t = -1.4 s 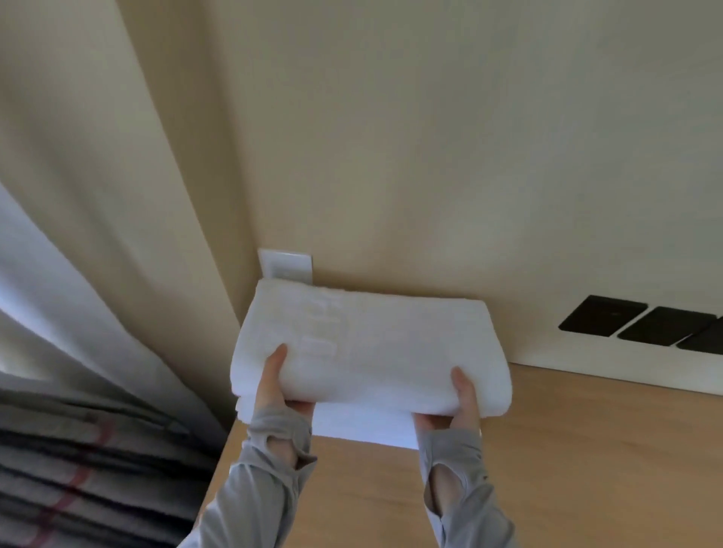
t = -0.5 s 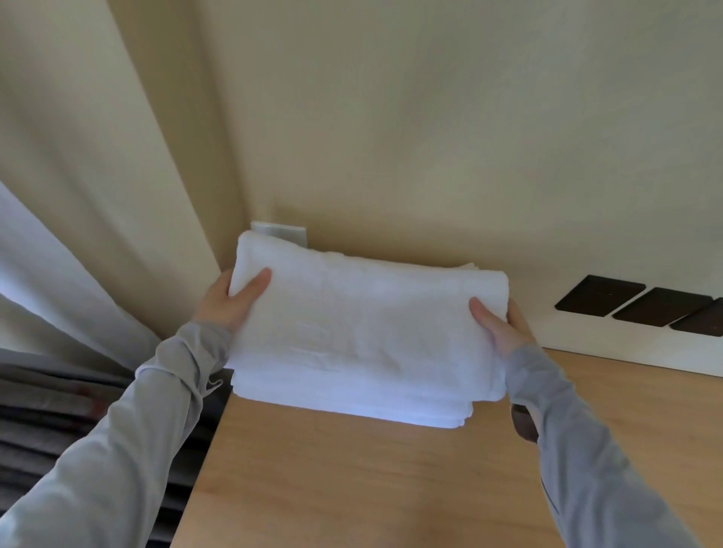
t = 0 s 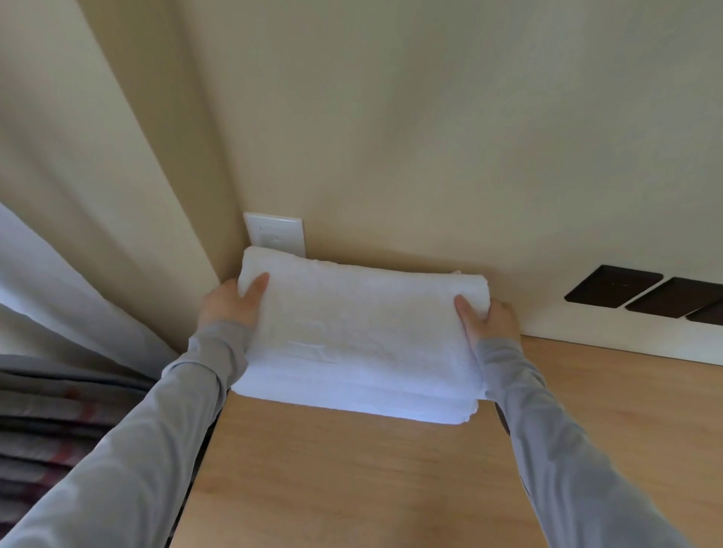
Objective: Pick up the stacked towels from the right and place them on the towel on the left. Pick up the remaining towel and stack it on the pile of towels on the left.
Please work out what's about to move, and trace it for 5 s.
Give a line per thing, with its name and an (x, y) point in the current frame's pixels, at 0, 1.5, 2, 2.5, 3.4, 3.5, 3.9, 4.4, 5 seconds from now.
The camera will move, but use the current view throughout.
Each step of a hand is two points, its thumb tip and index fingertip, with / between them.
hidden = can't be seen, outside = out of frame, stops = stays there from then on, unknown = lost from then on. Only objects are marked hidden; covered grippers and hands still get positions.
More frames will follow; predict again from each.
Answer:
stack of folded white towels: (364, 328) (374, 321) (366, 323) (359, 321) (347, 319) stops
left hand: (260, 270)/(248, 296) (277, 269)/(252, 246) (312, 300)/(300, 261) (297, 293)/(283, 257) (514, 249)/(502, 192) (597, 253)/(582, 188) outside unknown
right hand: (456, 295)/(473, 307) (475, 273)/(485, 275) (437, 317)/(444, 287) (436, 313)/(442, 283) (634, 284)/(657, 233) outside outside unknown

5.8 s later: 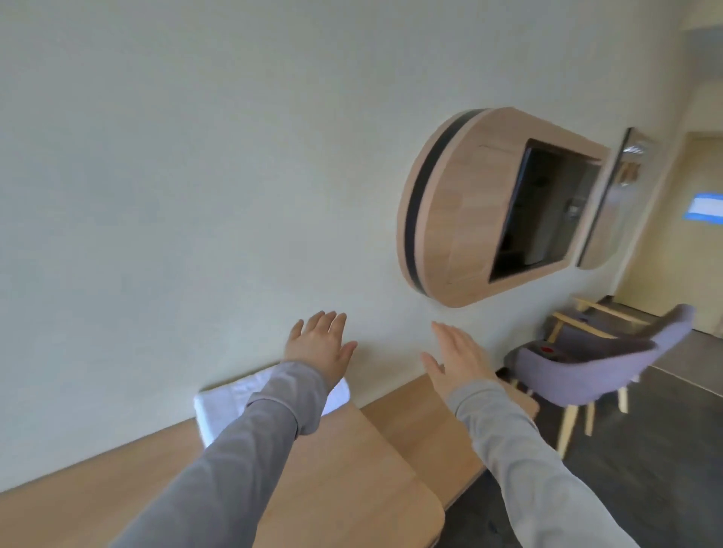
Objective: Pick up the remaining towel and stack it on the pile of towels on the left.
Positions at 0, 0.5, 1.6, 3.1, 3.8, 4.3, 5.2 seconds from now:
folded white embossed towel: (249, 402) (249, 402) (273, 405) (138, 396) hidden hidden hidden
left hand: (352, 334)/(343, 306) (261, 363)/(247, 344) (242, 420)/(245, 446) (99, 420)/(91, 449) unknown
right hand: (423, 347)/(433, 316) (327, 363)/(331, 338) (316, 399)/(318, 418) (211, 347)/(211, 351) outside unknown

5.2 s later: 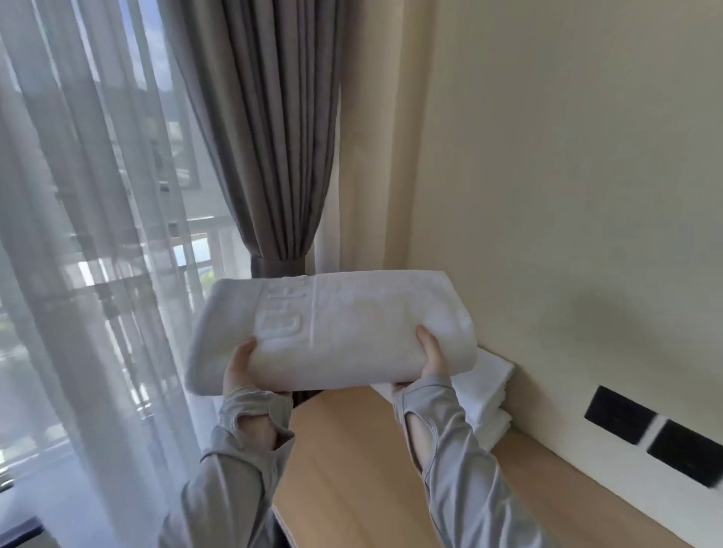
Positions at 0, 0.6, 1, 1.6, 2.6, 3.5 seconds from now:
folded white embossed towel: (333, 331) (406, 286) (431, 294) (433, 327) (435, 335) (437, 340)
left hand: (264, 330)/(273, 344) (358, 270)/(361, 282) (393, 276)/(392, 287) (399, 308)/(398, 313) (395, 297)/(391, 307) (397, 299)/(389, 313)
right hand: (407, 323)/(407, 331) (464, 304)/(459, 308) (472, 313)/(475, 320) (469, 349)/(480, 375) (498, 358)/(508, 366) (506, 356)/(523, 387)

